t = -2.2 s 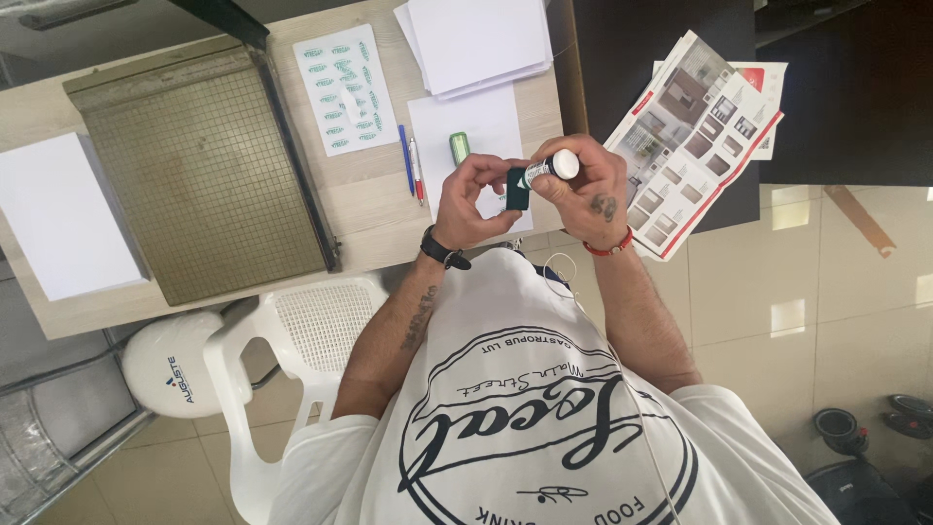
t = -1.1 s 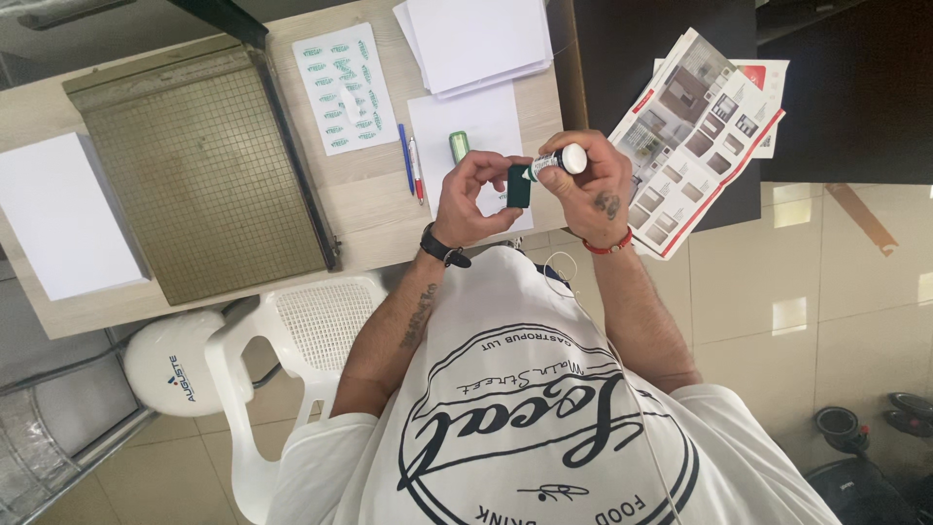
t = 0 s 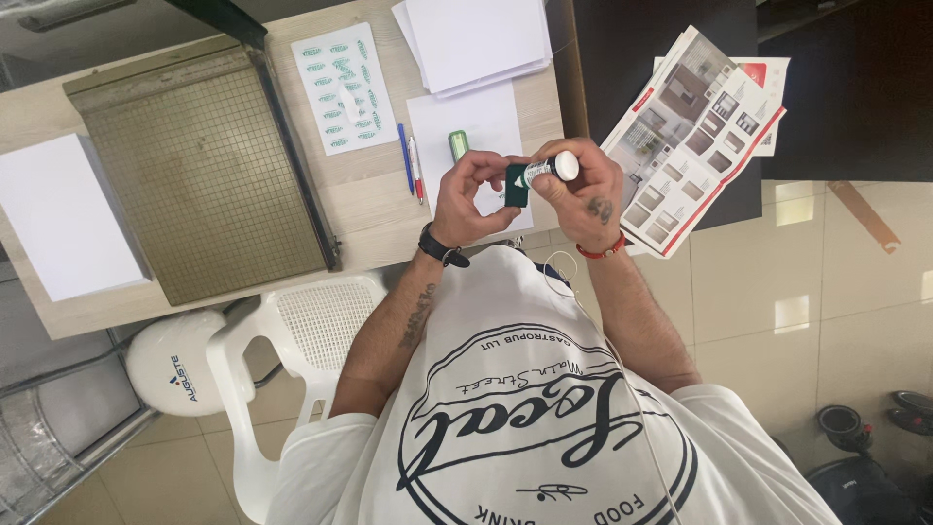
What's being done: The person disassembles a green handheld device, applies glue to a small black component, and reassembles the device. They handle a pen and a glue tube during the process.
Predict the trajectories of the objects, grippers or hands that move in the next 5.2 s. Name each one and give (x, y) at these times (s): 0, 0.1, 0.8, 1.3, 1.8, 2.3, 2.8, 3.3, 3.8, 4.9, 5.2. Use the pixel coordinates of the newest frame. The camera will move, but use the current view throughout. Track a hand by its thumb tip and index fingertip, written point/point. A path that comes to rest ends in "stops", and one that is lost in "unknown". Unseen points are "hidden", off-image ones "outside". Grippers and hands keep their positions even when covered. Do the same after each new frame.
dark green ink pad: (516, 187) (516, 187) (475, 177) (413, 189) (396, 203) (403, 197) (408, 195) (421, 188) (435, 176) (455, 174) (449, 176)
small white ink bottle: (553, 169) (554, 165) (553, 146) (507, 132) (491, 124) stops
green self-inking stamp: (458, 146) (458, 146) (458, 146) (458, 146) (458, 146) (458, 146) (458, 143) (448, 153) (479, 153) (477, 148) (488, 147)
left hand: (523, 212)/(507, 164) (523, 213)/(507, 165) (485, 201)/(461, 159) (429, 210)/(396, 175) (414, 223)/(379, 190) (419, 217)/(386, 184) (428, 218)/(392, 181) (434, 211)/(403, 174) (449, 197)/(424, 158) (467, 192)/(447, 151) (461, 196)/(446, 151)
right hand: (530, 175)/(540, 158) (534, 167)/(544, 151) (553, 156)/(563, 137) (497, 143)/(507, 119) (485, 136)/(490, 107) (482, 159)/(469, 139) (472, 164)/(451, 158) (450, 170)/(445, 140) (475, 137)/(474, 122) (481, 173)/(493, 122) (489, 163)/(505, 124)

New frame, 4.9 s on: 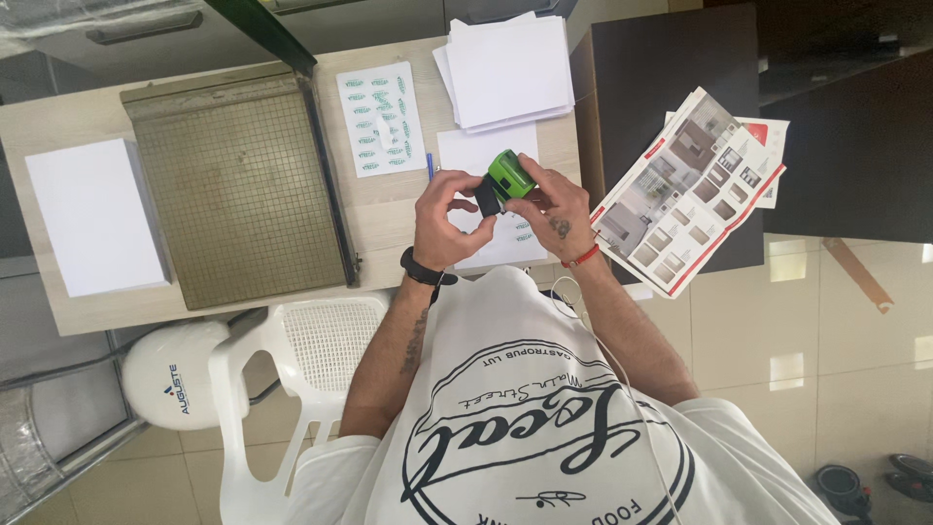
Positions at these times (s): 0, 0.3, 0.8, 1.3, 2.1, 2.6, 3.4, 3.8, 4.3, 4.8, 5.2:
green self-inking stamp: (507, 178) (518, 178) (523, 193) (529, 186) (509, 190) stops
left hand: (496, 217)/(481, 178) (491, 221)/(481, 178) (497, 224)/(489, 179) (502, 221)/(494, 179) (509, 220)/(480, 196) (516, 232)/(482, 184) (510, 222)/(486, 180) (515, 217)/(484, 178) (501, 212)/(485, 175) (504, 214)/(486, 174) (512, 216)/(485, 173)
right hand: (509, 201)/(524, 156) (518, 193)/(535, 158) (522, 201)/(542, 181) (528, 195)/(543, 172) (532, 194)/(521, 179) (545, 188)/(521, 181) (538, 187)/(529, 179) (537, 190)/(531, 180) (540, 191)/(531, 177) (544, 188)/(531, 175) (552, 188)/(530, 178)

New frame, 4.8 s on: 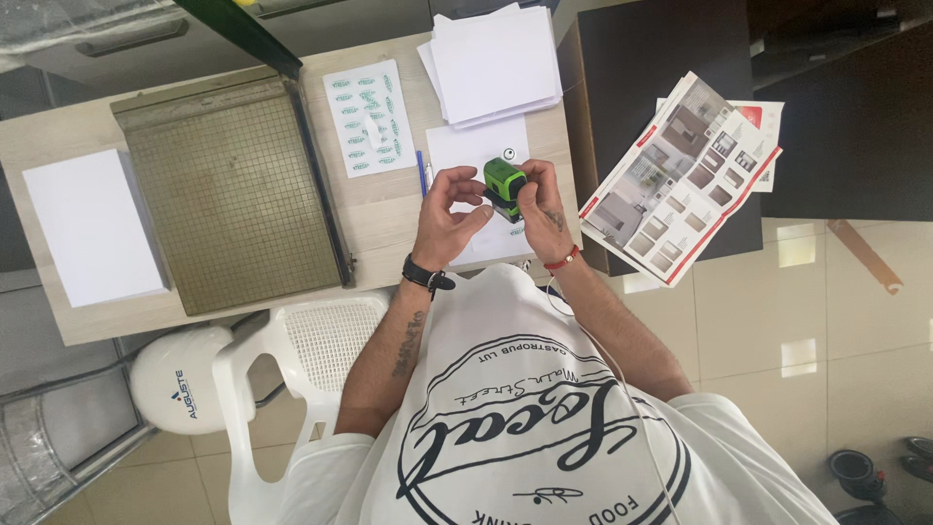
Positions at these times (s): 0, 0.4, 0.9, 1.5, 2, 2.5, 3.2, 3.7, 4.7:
green self-inking stamp: (504, 185) (500, 190) (494, 192) (498, 187) (500, 191) (504, 197) (499, 199) (500, 180) (402, 225)
left hand: (492, 211)/(474, 172) (500, 213)/(473, 170) (505, 214)/(490, 171) (498, 214)/(476, 154) (495, 213)/(479, 160) (496, 217)/(487, 166) (488, 216)/(479, 162) (516, 234)/(473, 160) (422, 239)/(391, 204)
right hand: (531, 183)/(519, 171) (539, 182)/(517, 174) (544, 174)/(504, 173) (536, 177)/(507, 169) (505, 190)/(503, 167) (506, 200)/(509, 177) (515, 180)/(506, 163) (532, 173)/(523, 159) (499, 239)/(505, 222)

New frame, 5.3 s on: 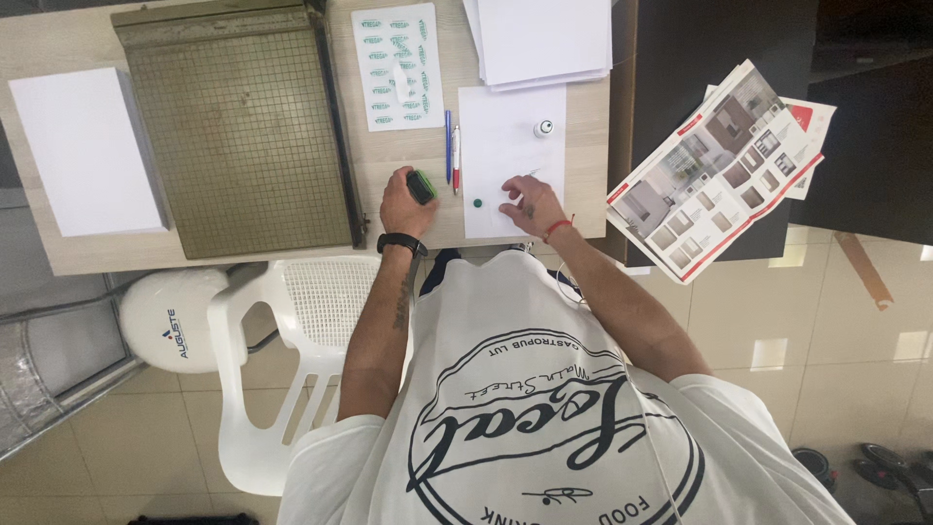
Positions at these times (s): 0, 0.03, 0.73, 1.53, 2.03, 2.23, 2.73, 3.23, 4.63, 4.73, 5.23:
small white ink bottle: (544, 128) (544, 128) (544, 128) (561, 146) (572, 171) (566, 180) (543, 199) (533, 211) (706, 202) (704, 203) (691, 210)
small green bottle cap: (477, 203) (477, 203) (530, 197) (613, 188) (604, 167) (583, 180) (556, 202) (542, 215) (718, 203) (718, 204) (701, 209)
left hand: (434, 204)/(410, 170) (434, 204)/(410, 169) (488, 179)/(472, 139) (574, 150)/(568, 129) (583, 179)/(581, 153) (578, 191)/(576, 164) (552, 215)/(553, 186) (539, 225)/(542, 196) (452, 212)/(382, 144) (445, 222)/(374, 159) (446, 228)/(378, 174)
right hand: (502, 208)/(504, 189) (498, 211)/(498, 192) (483, 208)/(487, 204) (607, 191)/(613, 175) (603, 170)/(602, 156) (584, 181)/(583, 171) (568, 193)/(555, 206) (549, 209)/(548, 212) (709, 202)/(718, 197) (711, 204)/(720, 199) (691, 210)/(707, 205)

